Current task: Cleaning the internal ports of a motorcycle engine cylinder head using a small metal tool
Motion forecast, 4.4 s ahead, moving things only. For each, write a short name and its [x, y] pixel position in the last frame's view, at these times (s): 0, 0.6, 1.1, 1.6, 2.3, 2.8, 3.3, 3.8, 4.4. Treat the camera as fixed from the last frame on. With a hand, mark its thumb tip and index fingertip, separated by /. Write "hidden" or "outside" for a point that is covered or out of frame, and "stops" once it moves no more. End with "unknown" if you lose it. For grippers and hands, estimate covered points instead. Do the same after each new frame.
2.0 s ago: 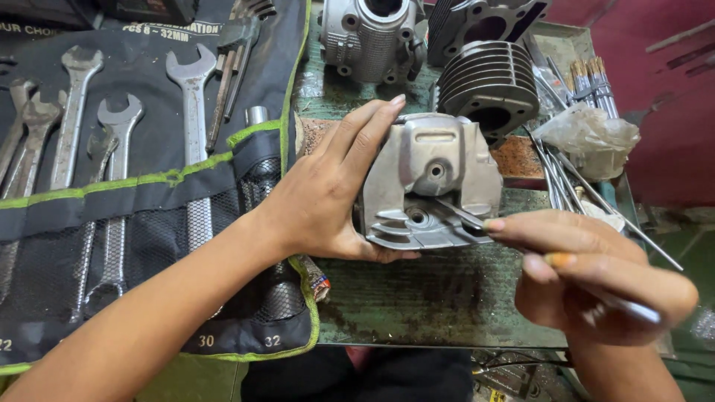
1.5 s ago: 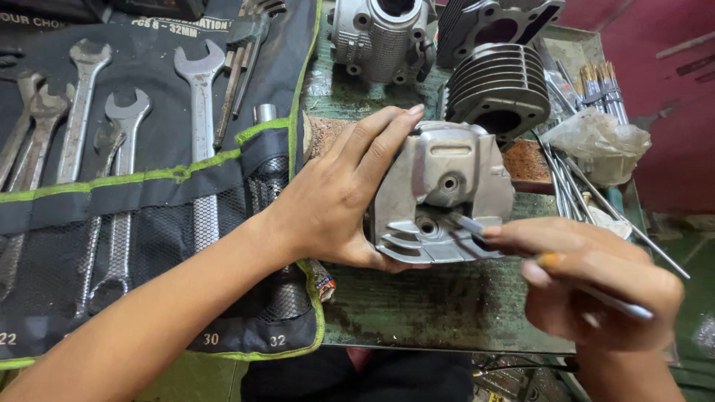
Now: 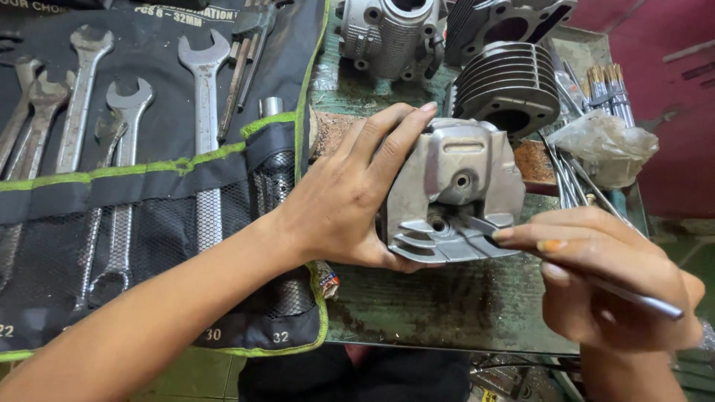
silver finned cylinder head with ports: [452, 191] [456, 197] [454, 196] [455, 200] [411, 142] [459, 176] [417, 194] [421, 207] [411, 193]
thin silver-handled brush: [564, 262] [590, 272] [588, 271] [606, 273] [627, 197] [642, 185] [619, 201] [602, 223] [572, 226]
left hand: [431, 270]/[427, 114] [435, 277]/[428, 121] [433, 276]/[427, 120] [440, 293]/[430, 121] [426, 224]/[364, 90] [430, 256]/[438, 135] [380, 271]/[433, 142] [366, 283]/[454, 184] [362, 267]/[432, 158]
right hand: [557, 264]/[550, 248] [593, 294]/[573, 262] [637, 326]/[577, 260] [663, 280]/[569, 259] outside/[634, 206] outside/[660, 214] [675, 215]/[632, 214] [623, 224]/[624, 225] [589, 227]/[568, 218]

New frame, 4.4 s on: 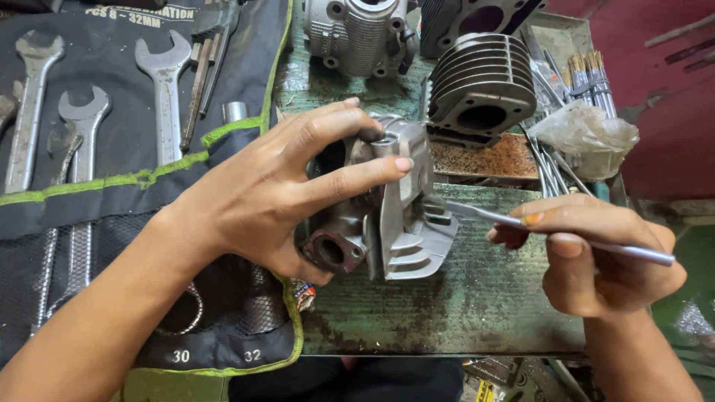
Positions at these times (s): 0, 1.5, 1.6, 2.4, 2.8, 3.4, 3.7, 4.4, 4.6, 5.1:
thin silver-handled brush: [545, 231] [517, 246] [523, 250] [556, 260] [538, 261] [528, 241] [526, 236] [532, 231] [546, 225] [540, 234]
right hand: [561, 233]/[541, 222] [506, 249]/[489, 232] [508, 246]/[491, 231] [534, 252]/[520, 241] [523, 258]/[508, 243] [520, 237]/[505, 222] [511, 228]/[510, 217] [523, 218]/[513, 209] [534, 215]/[525, 207] [523, 224]/[512, 214]

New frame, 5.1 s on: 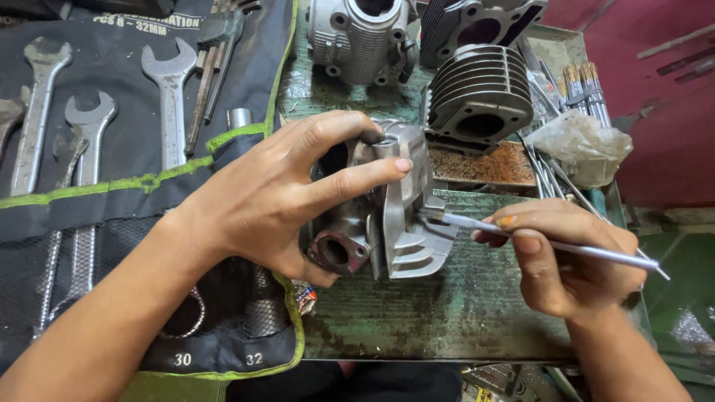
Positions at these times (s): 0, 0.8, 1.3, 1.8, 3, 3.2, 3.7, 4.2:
thin silver-handled brush: [538, 239] [528, 252] [541, 239] [545, 237] [559, 247] [559, 261] [552, 252] [525, 270]
left hand: [337, 276]/[396, 165] [336, 277]/[396, 163] [341, 280]/[398, 163] [338, 280]/[399, 164] [338, 285]/[404, 183] [338, 285]/[403, 184] [331, 282]/[391, 178] [317, 289]/[377, 170]
right hand: [523, 229]/[512, 220] [513, 241]/[509, 228] [533, 224]/[524, 217] [541, 222]/[530, 215] [551, 230]/[546, 231] [554, 249]/[541, 243] [548, 238]/[529, 238] [519, 255]/[501, 250]

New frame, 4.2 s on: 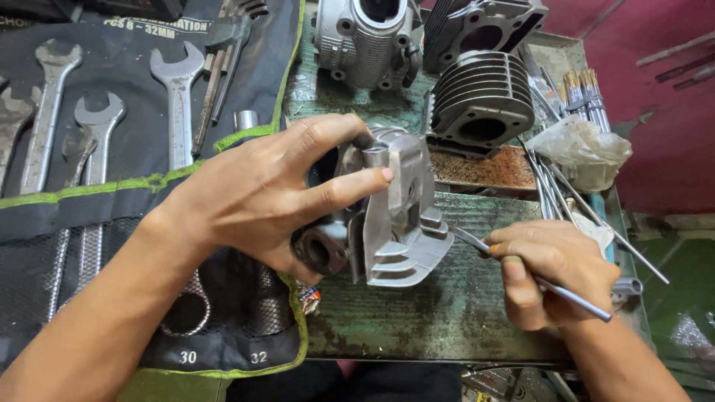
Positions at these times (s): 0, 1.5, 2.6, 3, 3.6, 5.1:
thin silver-handled brush: [525, 271] [507, 280] [508, 273] [511, 253] [517, 257] [511, 274]
left hand: [319, 290]/[381, 173] [328, 282]/[388, 174] [321, 281]/[396, 181] [323, 284]/[392, 181] [324, 284]/[393, 183] [327, 277]/[394, 179]
right hand: [519, 256]/[501, 252] [488, 281]/[488, 257] [495, 269]/[486, 256] [508, 250]/[490, 237] [513, 253]/[495, 239] [487, 270]/[491, 251]

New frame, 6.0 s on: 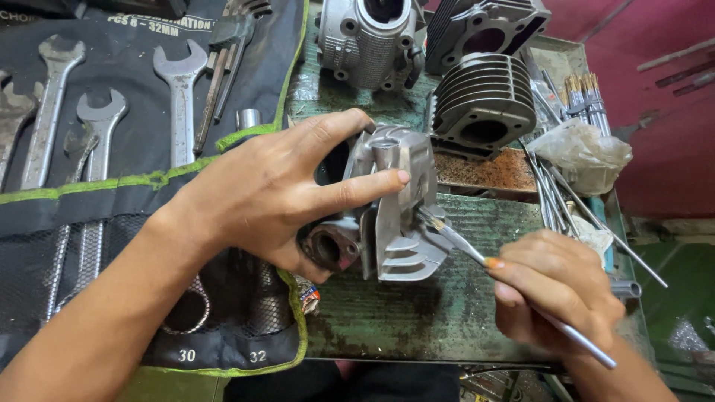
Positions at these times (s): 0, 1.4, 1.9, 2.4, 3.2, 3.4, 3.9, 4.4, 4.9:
silver finned cylinder head with ports: [377, 207] [378, 208] [399, 207] [405, 213] [411, 214] [410, 215] [407, 212] [413, 221] [414, 228]
thin silver-handled brush: [516, 287] [517, 270] [598, 261] [582, 280] [534, 307] [539, 316] [513, 310] [521, 319] [539, 324]
left hand: [329, 279]/[397, 177] [329, 281]/[399, 179] [366, 280]/[409, 141] [377, 280]/[396, 142] [398, 283]/[400, 188] [397, 286]/[402, 189] [394, 281]/[392, 184] [392, 286]/[404, 207] [390, 301]/[411, 226]
right hand: [497, 285]/[495, 264] [512, 268]/[499, 251] [633, 285]/[616, 254] [595, 311]/[585, 271] [549, 341]/[549, 315] [529, 331]/[541, 320] [526, 355]/[522, 312] [549, 368]/[534, 322] [565, 358]/[555, 323]

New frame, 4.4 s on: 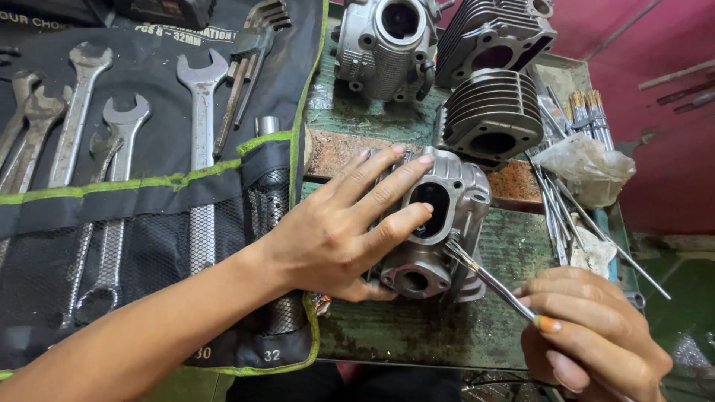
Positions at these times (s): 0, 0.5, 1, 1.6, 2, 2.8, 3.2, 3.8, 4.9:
silver finned cylinder head with ports: [429, 224] [429, 232] [430, 230] [428, 213] [421, 197] [447, 192] [444, 200] [435, 186] [438, 194]
thin silver-handled brush: [534, 319] [553, 324] [565, 327] [558, 305] [524, 234] [666, 214] [599, 214] [567, 227] [584, 280]
left hand: [406, 288]/[423, 210] [404, 302]/[429, 229] [408, 302]/[429, 228] [408, 273]/[414, 191] [416, 271]/[401, 166] [411, 257]/[422, 132] [418, 268]/[428, 146] [422, 254]/[420, 139] [413, 261]/[422, 150]
right hand: [562, 365]/[547, 323] [579, 355]/[568, 323] [583, 347]/[574, 330] [561, 355]/[575, 316] [453, 298]/[492, 266] [660, 288]/[615, 250] [595, 218]/[597, 203] [559, 224]/[547, 209] [567, 274]/[563, 258]

